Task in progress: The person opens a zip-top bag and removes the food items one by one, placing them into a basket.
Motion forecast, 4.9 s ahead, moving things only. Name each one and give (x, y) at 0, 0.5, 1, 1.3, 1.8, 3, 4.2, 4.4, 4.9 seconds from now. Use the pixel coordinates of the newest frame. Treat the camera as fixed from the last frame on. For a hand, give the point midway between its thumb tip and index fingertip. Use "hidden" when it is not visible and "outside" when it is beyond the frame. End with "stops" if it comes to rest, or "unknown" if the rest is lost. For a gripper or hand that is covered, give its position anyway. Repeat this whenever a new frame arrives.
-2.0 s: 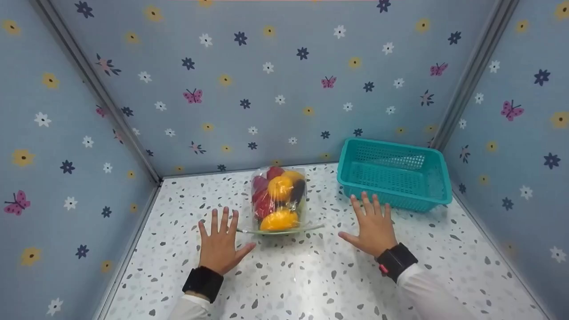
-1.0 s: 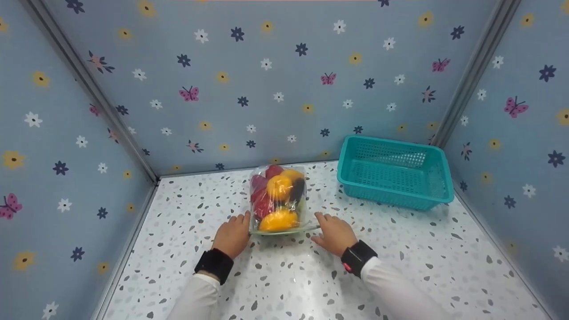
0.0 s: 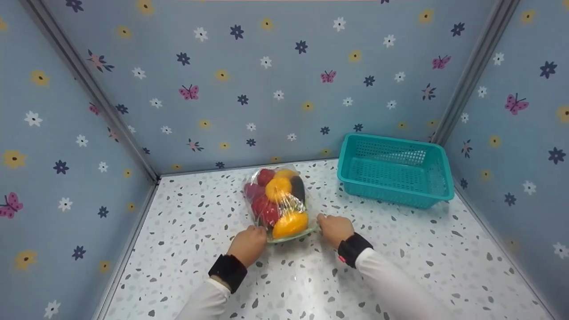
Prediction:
clear zip-top bag of produce: (278, 204) (285, 209) stops
orange-yellow mango: (290, 225) (302, 230) (307, 230) (306, 230) (306, 229) (306, 228) (303, 231) stops
left hand: (255, 232) (264, 238) (273, 240) (268, 239) (269, 244) (269, 246) (262, 249) stops
right hand: (316, 223) (327, 223) (330, 221) (330, 222) (321, 213) (277, 248) (296, 240) (302, 239) (321, 230)

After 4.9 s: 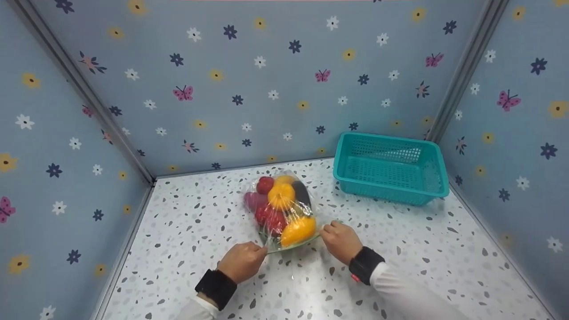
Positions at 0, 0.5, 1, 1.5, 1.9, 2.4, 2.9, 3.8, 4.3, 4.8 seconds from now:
teal plastic basket: (389, 169) (389, 169) (389, 169) (389, 169) (389, 169) (389, 169) (390, 168) (397, 196) hidden hidden
orange-yellow mango: (298, 231) (298, 231) (300, 234) (303, 243) stops
yellow-brown speckled potato: hidden hidden (300, 215) (303, 220) (307, 223) (311, 228) stops
left hand: (258, 248) (259, 248) (260, 249) (277, 248) (286, 226) stops
right hand: (317, 229) (330, 223) (332, 220) (329, 223) (325, 224) (353, 201) (386, 188) (368, 222) unknown

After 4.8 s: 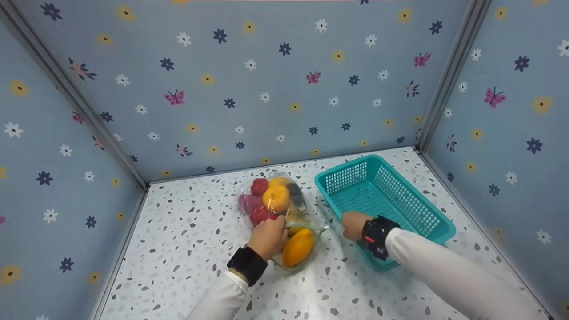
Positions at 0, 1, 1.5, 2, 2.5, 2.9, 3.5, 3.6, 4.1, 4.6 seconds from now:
orange-yellow mango: (298, 247) (291, 250) (292, 253) (290, 259) (308, 242) (353, 209) (373, 219) (372, 221) (376, 221) (380, 220)

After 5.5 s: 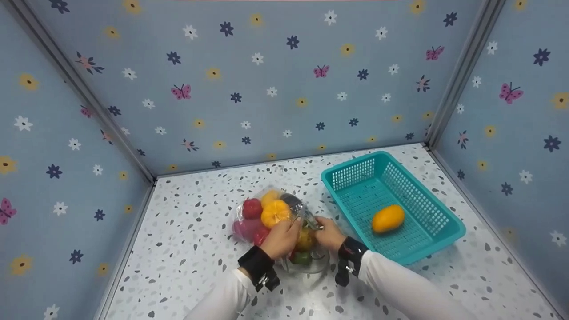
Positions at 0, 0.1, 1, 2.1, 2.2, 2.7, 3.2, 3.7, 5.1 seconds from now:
yellow-brown speckled potato: (306, 238) (305, 238) (300, 238) hidden hidden (304, 246) (333, 199) (356, 188) (354, 202)
right hand: (302, 222) (302, 222) (287, 231) (289, 240) (289, 239) (294, 240) (321, 195) (348, 184) (344, 188)

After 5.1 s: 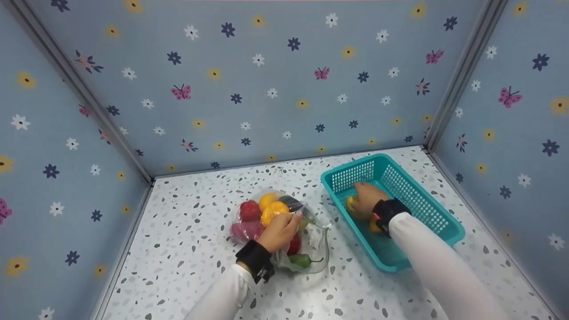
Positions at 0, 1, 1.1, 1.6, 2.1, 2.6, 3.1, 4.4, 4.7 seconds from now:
yellow-brown speckled potato: (354, 204) (371, 208) stops
green chili pepper: (300, 260) (300, 260) (299, 261) (295, 260) (296, 263) (295, 260) (299, 253) (360, 199) (356, 211)
right hand: (344, 190) (292, 245) (290, 248) (292, 256) (292, 260) (293, 258) (298, 254) (360, 199) (355, 214)

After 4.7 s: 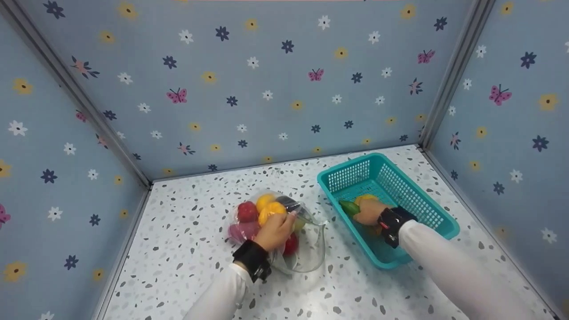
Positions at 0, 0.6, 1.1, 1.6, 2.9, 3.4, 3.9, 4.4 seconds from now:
green chili pepper: (351, 209) (353, 218) (358, 223) stops
red pepper: (291, 244) (291, 244) (291, 244) (291, 244) (287, 252) (287, 254) (292, 252) (312, 236)
right hand: (351, 213) (351, 222) (337, 196) (299, 236) (280, 244) (278, 246) (282, 247) (302, 237)

